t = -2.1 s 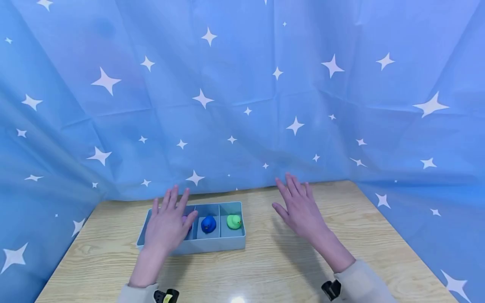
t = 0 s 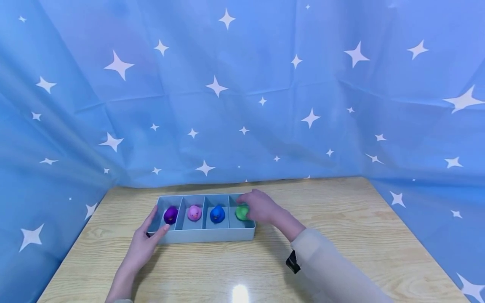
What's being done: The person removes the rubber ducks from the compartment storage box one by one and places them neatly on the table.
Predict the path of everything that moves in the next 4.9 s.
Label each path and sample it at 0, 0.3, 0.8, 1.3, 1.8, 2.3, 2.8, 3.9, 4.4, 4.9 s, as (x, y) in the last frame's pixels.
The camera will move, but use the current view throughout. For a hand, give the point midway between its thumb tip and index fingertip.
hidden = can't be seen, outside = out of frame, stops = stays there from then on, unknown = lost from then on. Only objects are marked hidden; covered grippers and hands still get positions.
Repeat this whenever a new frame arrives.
green rubber duck: (242, 213) (241, 213) (239, 213) (239, 203) (247, 194) (263, 202) (273, 216) stops
right hand: (248, 209) (249, 209) (243, 212) (244, 205) (253, 197) (268, 204) (277, 215) (272, 206) (253, 187) (226, 201)

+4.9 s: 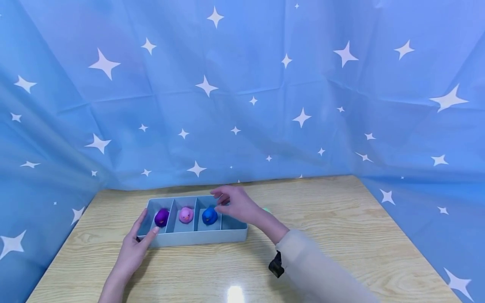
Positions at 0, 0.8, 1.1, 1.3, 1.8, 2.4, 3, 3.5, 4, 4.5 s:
blue rubber duck: (210, 216) (210, 216) (208, 216) (208, 216) (207, 216) (206, 214) (224, 199) (245, 197) (269, 203) (281, 209)
right hand: (218, 202) (207, 212) (208, 213) (208, 214) (209, 216) (207, 214) (228, 198) (249, 196) (274, 202) (287, 209)

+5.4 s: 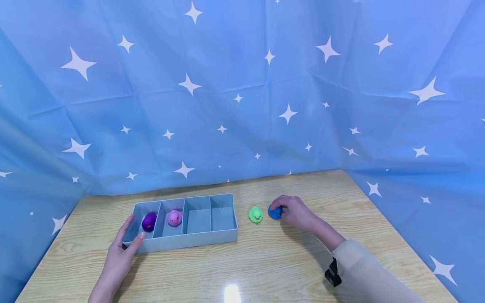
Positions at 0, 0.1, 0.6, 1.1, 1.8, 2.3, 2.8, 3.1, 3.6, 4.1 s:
right hand: (282, 213) (282, 213) (276, 201) (237, 198) (188, 207) (171, 213) (173, 217) (174, 216) (175, 217) (173, 223)

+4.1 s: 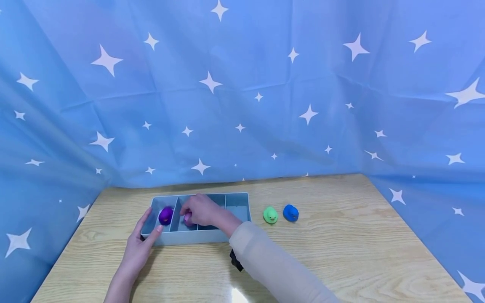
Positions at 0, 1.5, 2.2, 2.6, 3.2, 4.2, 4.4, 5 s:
pink rubber duck: (188, 218) (215, 204) (266, 203) (282, 211) (291, 215) stops
right hand: (189, 219) (218, 206) (270, 202) (287, 210) (296, 214) stops

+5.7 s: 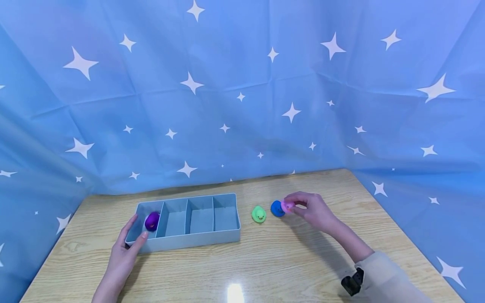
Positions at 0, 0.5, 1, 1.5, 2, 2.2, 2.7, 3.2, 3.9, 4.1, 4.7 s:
pink rubber duck: (287, 206) (293, 207) stops
right hand: (293, 207) (299, 208) (303, 209) (303, 204) (247, 188) (219, 190) (169, 207) (152, 217) (152, 221) stops

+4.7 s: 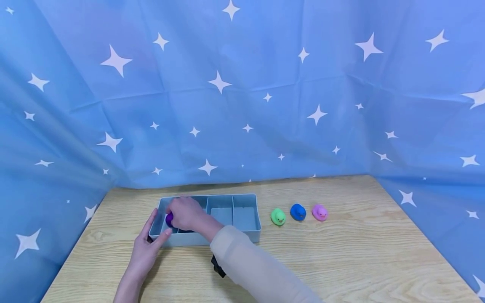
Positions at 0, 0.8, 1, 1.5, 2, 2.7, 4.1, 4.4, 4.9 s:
purple rubber duck: (170, 220) (166, 217) (168, 211) (180, 203) (205, 196) (236, 193) (273, 198) (286, 199) (297, 201)
right hand: (175, 219) (169, 216) (172, 209) (185, 202) (210, 196) (243, 194) (282, 200) (294, 201) (307, 202)

